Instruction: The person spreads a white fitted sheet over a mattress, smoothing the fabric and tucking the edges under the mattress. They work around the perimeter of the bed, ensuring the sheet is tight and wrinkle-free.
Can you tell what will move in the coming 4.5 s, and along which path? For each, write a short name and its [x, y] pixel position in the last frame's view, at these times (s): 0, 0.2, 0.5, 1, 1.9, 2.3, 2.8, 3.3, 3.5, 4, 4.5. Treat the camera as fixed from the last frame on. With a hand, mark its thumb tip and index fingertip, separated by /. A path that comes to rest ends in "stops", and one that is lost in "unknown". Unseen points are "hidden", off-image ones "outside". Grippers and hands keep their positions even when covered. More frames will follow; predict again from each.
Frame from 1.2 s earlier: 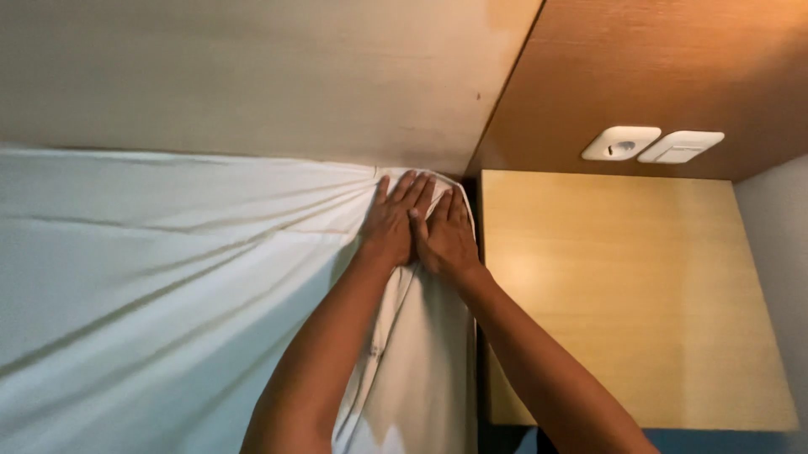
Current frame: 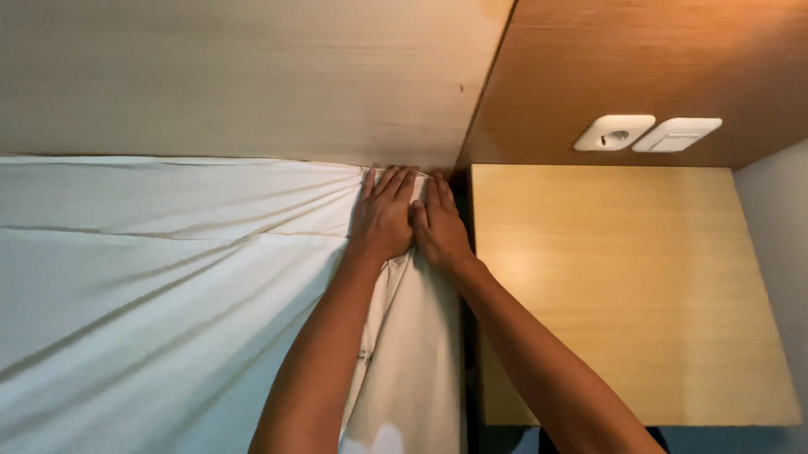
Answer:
white fitted sheet: [189, 300] [195, 299] [213, 306] [182, 351] outside outside outside outside outside outside outside
left hand: [414, 201]/[412, 168] [414, 206]/[409, 170] [414, 230]/[403, 179] [413, 215]/[400, 181] outside outside outside outside outside outside outside
right hand: [414, 203]/[429, 177] [417, 204]/[431, 176] [425, 207]/[440, 175] [432, 225]/[441, 185] outside outside outside outside outside outside outside

